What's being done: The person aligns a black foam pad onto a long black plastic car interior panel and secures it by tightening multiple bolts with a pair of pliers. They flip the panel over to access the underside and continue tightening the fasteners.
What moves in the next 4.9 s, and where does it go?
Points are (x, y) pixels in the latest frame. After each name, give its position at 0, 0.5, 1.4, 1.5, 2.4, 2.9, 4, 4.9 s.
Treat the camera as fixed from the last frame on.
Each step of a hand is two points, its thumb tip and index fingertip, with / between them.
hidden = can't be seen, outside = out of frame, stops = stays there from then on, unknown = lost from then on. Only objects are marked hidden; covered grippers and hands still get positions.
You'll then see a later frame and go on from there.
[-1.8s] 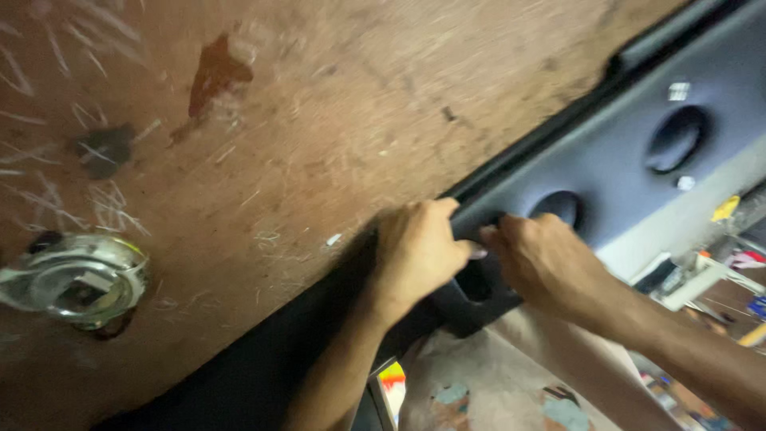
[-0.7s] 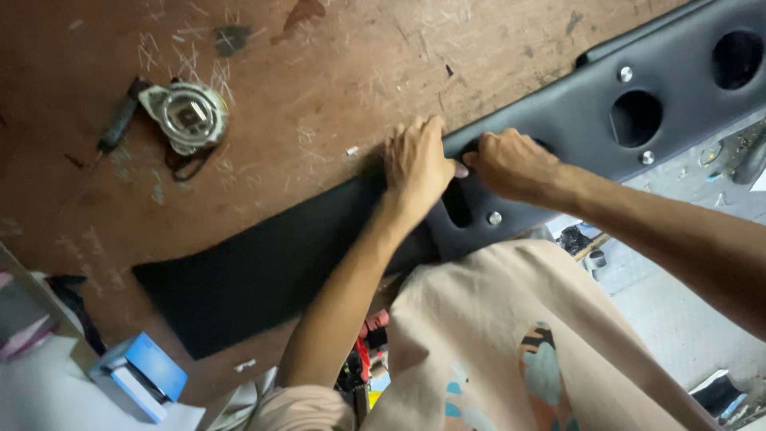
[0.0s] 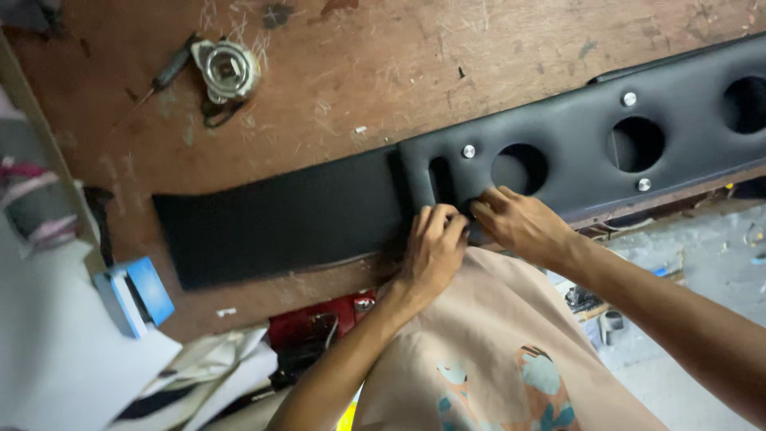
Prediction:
round silver bolt: (468, 151) (492, 145) (481, 136) (480, 135) (493, 148) (500, 155) stops
round silver bolt: (473, 213) (492, 202) (489, 199) (487, 196) (485, 187) (470, 185) (500, 227) hidden
left hand: (465, 234)/(467, 221) (490, 148)/(489, 141) (472, 136)/(476, 134) (466, 139)/(476, 135) (460, 142)/(469, 135) (452, 190)/(448, 186) (473, 204)/(476, 199) (485, 202)/(494, 203)
right hand: (479, 233)/(476, 209) (497, 222)/(493, 203) (494, 210)/(494, 201) (495, 208)/(493, 203) (493, 203)/(486, 196) (480, 194)/(475, 185) (499, 222)/(495, 214) (517, 212)/(505, 201)

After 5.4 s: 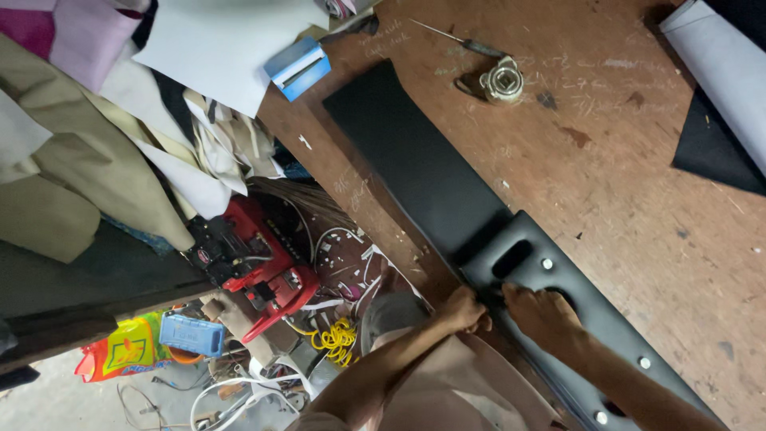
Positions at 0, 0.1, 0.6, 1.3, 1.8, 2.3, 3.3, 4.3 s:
left hand: (484, 305)/(494, 307) (483, 305)/(493, 309) (483, 305)/(492, 305) (477, 312)/(475, 316) (474, 296)/(475, 296) (626, 375)/(623, 369) outside/(677, 423) outside
right hand: (518, 304)/(522, 296) (520, 308)/(521, 297) (517, 307)/(525, 301) (503, 339)/(520, 317) outside outside outside outside

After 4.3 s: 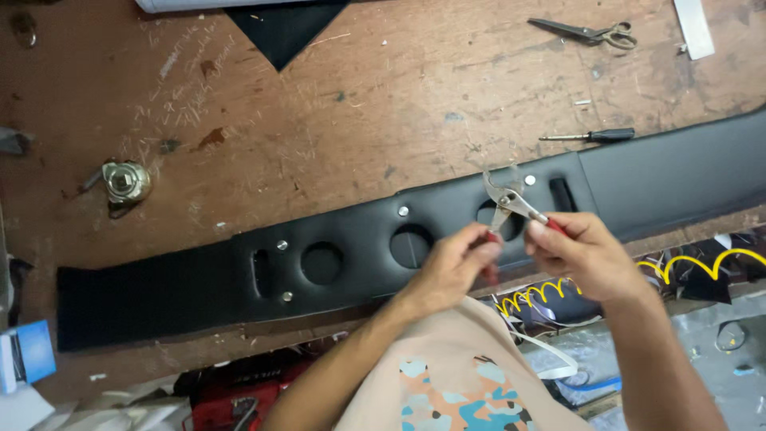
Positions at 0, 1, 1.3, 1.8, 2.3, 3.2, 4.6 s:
red-handled pliers: (515, 213) (456, 273) (501, 271) (544, 262) (552, 263) (629, 259) (624, 251)
round silver bolt: (544, 251) (544, 251) (544, 251) (516, 238) (526, 237) (525, 243) (536, 248)
left hand: (497, 245)/(502, 240) (444, 290)/(447, 274) (467, 265)/(469, 236) (508, 245)/(510, 234) (517, 244)/(517, 232) (510, 249)/(513, 237) (508, 254)/(510, 254)
right hand: (535, 234)/(532, 251) (455, 316)/(439, 270) (496, 308)/(478, 270) (530, 301)/(502, 282) (511, 309)/(490, 283) (561, 277)/(559, 268) (548, 261)/(557, 258)

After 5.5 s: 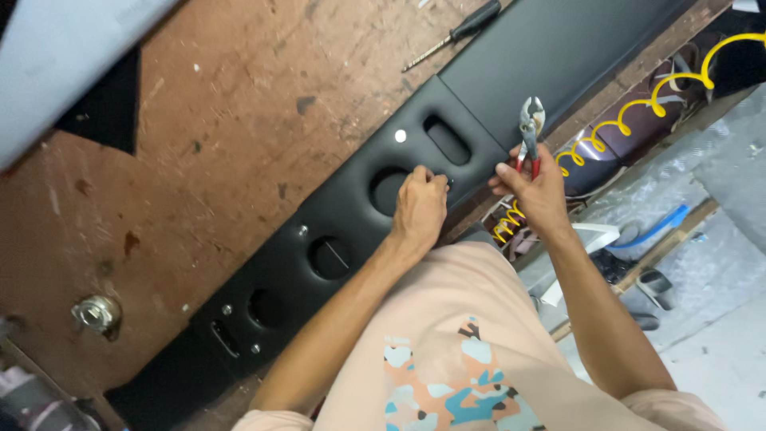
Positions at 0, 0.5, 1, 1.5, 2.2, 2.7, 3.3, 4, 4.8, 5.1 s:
red-handled pliers: (529, 144) (497, 182) (473, 205) (463, 211) (463, 210) (456, 209) (469, 214) (459, 217) (472, 204) (461, 214)
left hand: (444, 190)/(446, 184) (439, 193)/(437, 171) (433, 194)/(436, 175) (434, 185)/(433, 163) stops
right hand: (501, 170)/(513, 158) (501, 197)/(492, 202) (481, 207)/(471, 218) (466, 215)/(457, 230) (462, 213)/(456, 236) (453, 215)/(444, 238) (474, 208)/(467, 236) (447, 214)/(456, 238) (474, 204)/(467, 223) (467, 220)/(452, 236)

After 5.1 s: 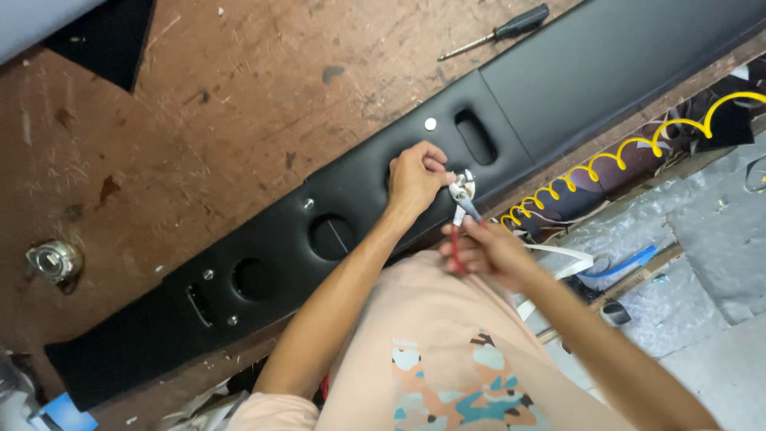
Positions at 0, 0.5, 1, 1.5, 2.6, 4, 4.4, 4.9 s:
red-handled pliers: (463, 211) (467, 209) (475, 202) (472, 202) (456, 206) (499, 206) (503, 209) (476, 202)
left hand: (451, 175)/(441, 158) (452, 174)/(440, 160) (453, 174)/(443, 160) (453, 175)/(443, 161) (452, 170)/(441, 158) (452, 173)/(449, 158) (453, 179)/(463, 170) (450, 174)/(439, 169)
right hand: (469, 217)/(451, 232) (473, 223)/(458, 229) (479, 205)/(466, 222) (477, 206)/(462, 226) (460, 204)/(439, 224) (506, 219)/(485, 212) (509, 223)/(491, 219) (488, 206)/(468, 213)

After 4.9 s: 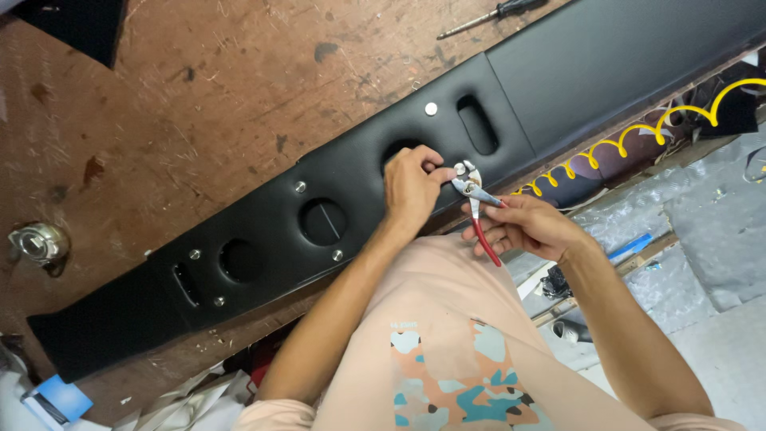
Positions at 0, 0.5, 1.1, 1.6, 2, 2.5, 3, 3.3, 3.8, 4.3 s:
right hand: (492, 206)/(471, 211) (481, 201)/(463, 214) (486, 195)/(471, 221) (483, 205)/(465, 227) (464, 212)/(447, 237) (481, 200)/(463, 220) (467, 197)/(459, 225) (462, 198)/(455, 224) (470, 200)/(464, 226) (473, 207)/(465, 230)

